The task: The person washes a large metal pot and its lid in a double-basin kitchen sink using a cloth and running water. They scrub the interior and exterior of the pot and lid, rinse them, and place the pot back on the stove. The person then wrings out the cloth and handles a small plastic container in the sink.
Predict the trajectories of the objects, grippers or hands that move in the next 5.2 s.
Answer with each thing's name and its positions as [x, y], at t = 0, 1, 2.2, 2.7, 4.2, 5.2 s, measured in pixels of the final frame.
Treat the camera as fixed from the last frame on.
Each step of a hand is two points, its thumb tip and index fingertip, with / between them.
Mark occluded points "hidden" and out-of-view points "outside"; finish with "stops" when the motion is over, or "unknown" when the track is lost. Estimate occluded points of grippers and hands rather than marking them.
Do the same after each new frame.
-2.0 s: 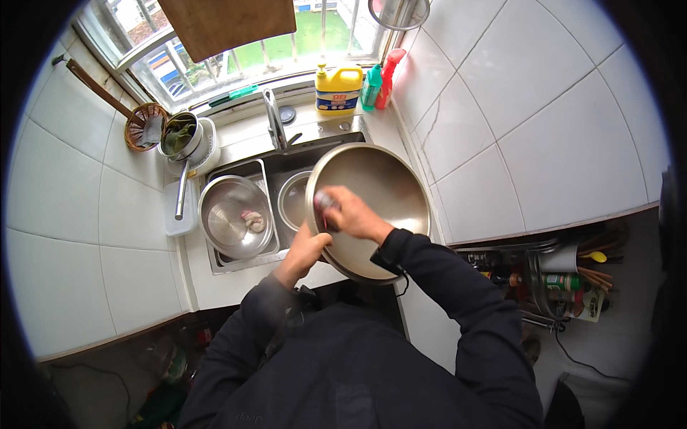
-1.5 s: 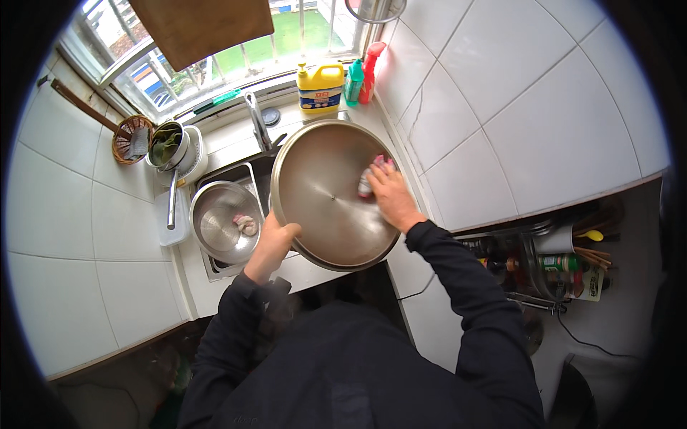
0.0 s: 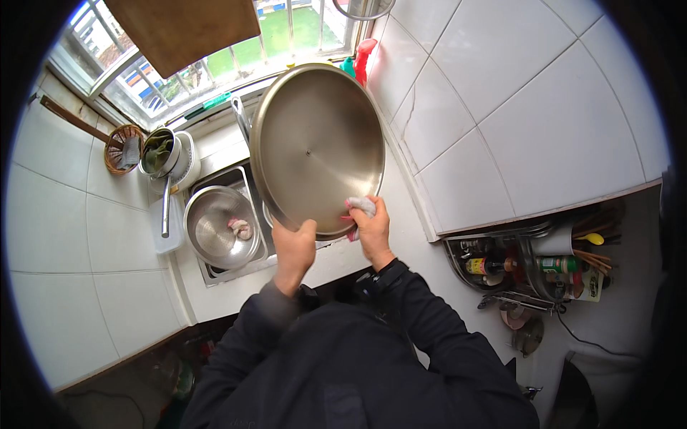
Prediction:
large steel wok lid: [317, 152] [309, 183] [304, 196] [303, 174] [328, 200] [339, 223]
pink-edged grey dishcloth: [359, 211] [379, 173] [377, 185] [367, 203] [354, 232] [287, 182]
left hand: [307, 219]/[306, 209] [271, 236]/[274, 223] [232, 178]/[243, 177] [287, 247]/[287, 235] [291, 214]/[298, 214] [303, 246]/[307, 229]
right hand: [353, 209]/[360, 201] [374, 180]/[378, 169] [372, 190]/[374, 181] [364, 207]/[371, 192] [358, 245]/[357, 239] [307, 193]/[290, 183]

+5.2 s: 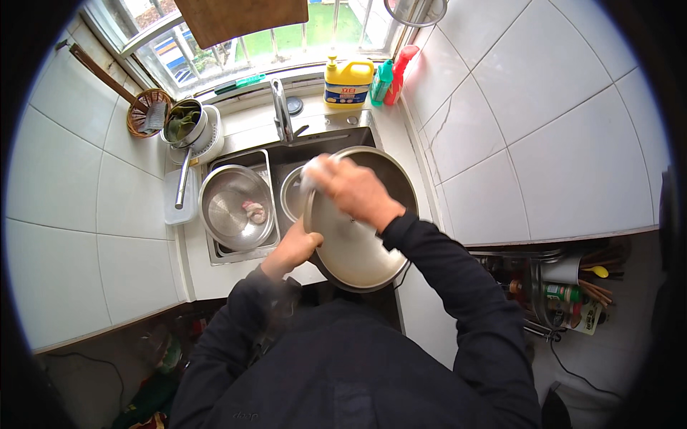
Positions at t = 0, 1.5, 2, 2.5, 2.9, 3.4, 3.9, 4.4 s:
large steel wok lid: [361, 221] [163, 221] [188, 212] [363, 220] [434, 385] outside outside outside
pink-edged grey dishcloth: [315, 172] [262, 123] [300, 99] [283, 98] stops
left hand: [322, 238]/[327, 222] [184, 289]/[181, 280] [204, 292]/[198, 276] [266, 269]/[279, 265] [362, 350]/[372, 349] outside outside outside
right hand: [334, 186]/[318, 173] [285, 69]/[271, 80] [328, 85]/[327, 91] [363, 244]/[357, 230] [419, 380]/[422, 366] outside outside outside

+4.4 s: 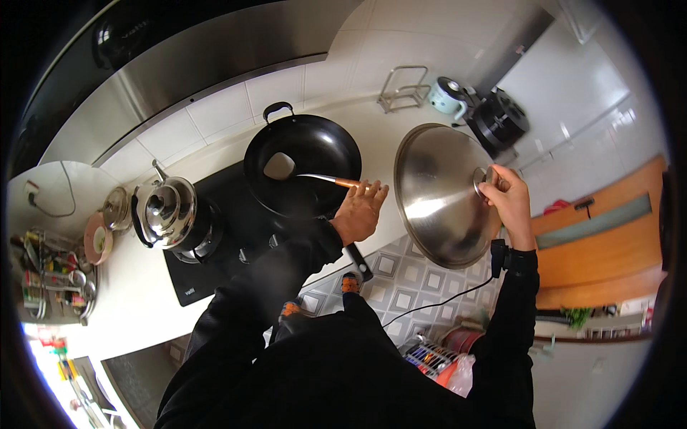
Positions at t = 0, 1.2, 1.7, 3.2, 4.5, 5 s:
large steel wok lid: [448, 195] [296, 170] [302, 173] [208, 271] hidden hidden
small pink-edged white dishcloth: hidden hidden hidden hidden [133, 418] [102, 403]
metal spatula with wooden handle: [317, 177] [324, 223] [325, 225] hidden hidden hidden
left hand: [374, 218]/[383, 189] [355, 254]/[351, 247] [355, 257]/[351, 244] outside [136, 416]/[138, 422] [107, 400]/[111, 402]
right hand: [482, 186]/[487, 171] [294, 148]/[299, 141] [289, 149]/[296, 137] [174, 343]/[164, 330] [113, 382]/[114, 379] [107, 396]/[114, 397]

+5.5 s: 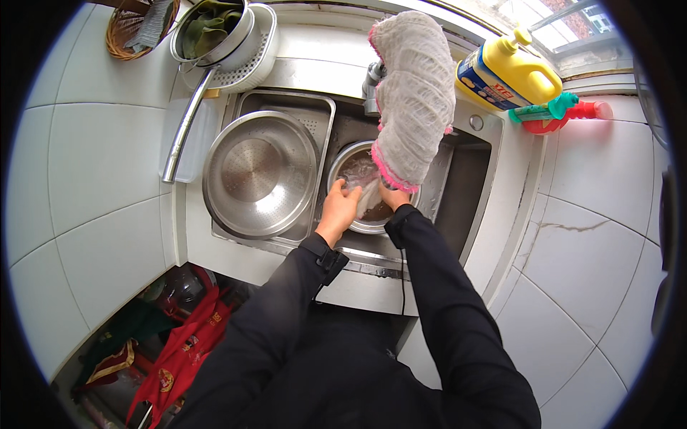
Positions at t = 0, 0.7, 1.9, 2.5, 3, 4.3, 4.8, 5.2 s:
left hand: [359, 188]/[344, 182] [350, 179]/[363, 181] [350, 178]/[339, 185] [347, 182]/[357, 183] [346, 175]/[356, 185] [353, 186]/[365, 185] [345, 185]/[335, 187] [351, 184]/[362, 189]
right hand: [381, 177]/[387, 166] [363, 181]/[370, 179] [372, 185]/[375, 184] [386, 175]/[376, 175] [359, 183]/[358, 184] [360, 190]/[361, 187] [382, 180]/[387, 177] [349, 193]/[354, 196]

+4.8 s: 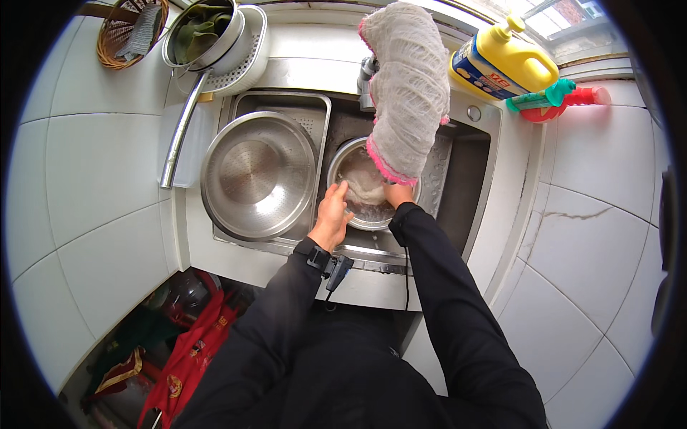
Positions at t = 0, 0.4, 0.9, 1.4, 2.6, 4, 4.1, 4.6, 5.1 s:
small pink-edged white dishcloth: [365, 189] [353, 193] [360, 196] [374, 190] [370, 176] [374, 198] [369, 200] [402, 196] [420, 263]
left hand: [344, 183]/[335, 185] [351, 182]/[362, 185] [365, 199]/[346, 174] [365, 191]/[376, 180] [376, 180]/[379, 171] [373, 165]/[373, 164] [364, 167]/[363, 169] [403, 197]/[397, 179] [413, 251]/[430, 220]
right hand: [382, 175]/[387, 173] [349, 190]/[354, 193] [376, 195]/[373, 190] [403, 193]/[386, 193] [360, 201]/[366, 202] [377, 202]/[386, 210] [372, 206]/[382, 210] [385, 218]/[408, 209] [434, 280]/[434, 262]

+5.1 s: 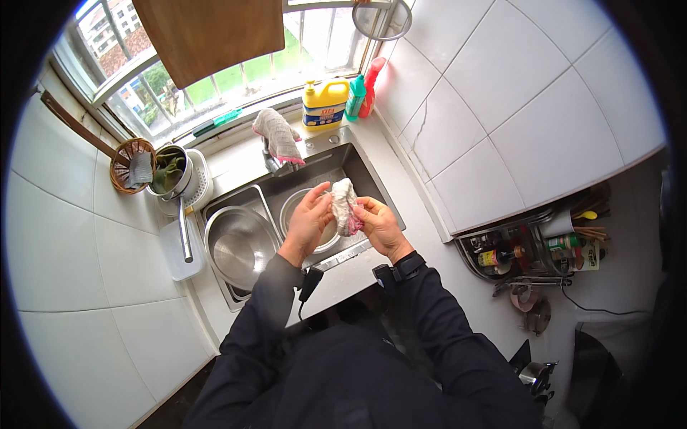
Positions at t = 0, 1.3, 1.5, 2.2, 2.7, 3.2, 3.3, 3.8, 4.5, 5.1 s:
small pink-edged white dishcloth: [345, 207] [378, 229] [378, 228] [406, 246] [276, 300] [252, 318] [269, 309] [405, 237] [362, 139] [375, 154]
wide perforated steel bowl: [240, 248] [240, 248] [240, 248] [240, 248] [240, 249] [236, 234] stops
left hand: [332, 199]/[333, 187] [349, 225]/[357, 208] [350, 218]/[351, 228] [331, 288]/[330, 288] [277, 341]/[278, 341] [238, 333]/[239, 334] [236, 326]/[237, 328] [288, 297]/[286, 298] [327, 259]/[321, 260] [269, 290]/[262, 290]
right hand: [357, 207]/[352, 203] [387, 228]/[376, 227] [410, 206]/[386, 211] [398, 251]/[415, 231] [287, 313]/[277, 291] [254, 335]/[237, 326] [279, 321]/[262, 313] [413, 253]/[412, 237] [362, 149]/[372, 138] [379, 175]/[381, 159]

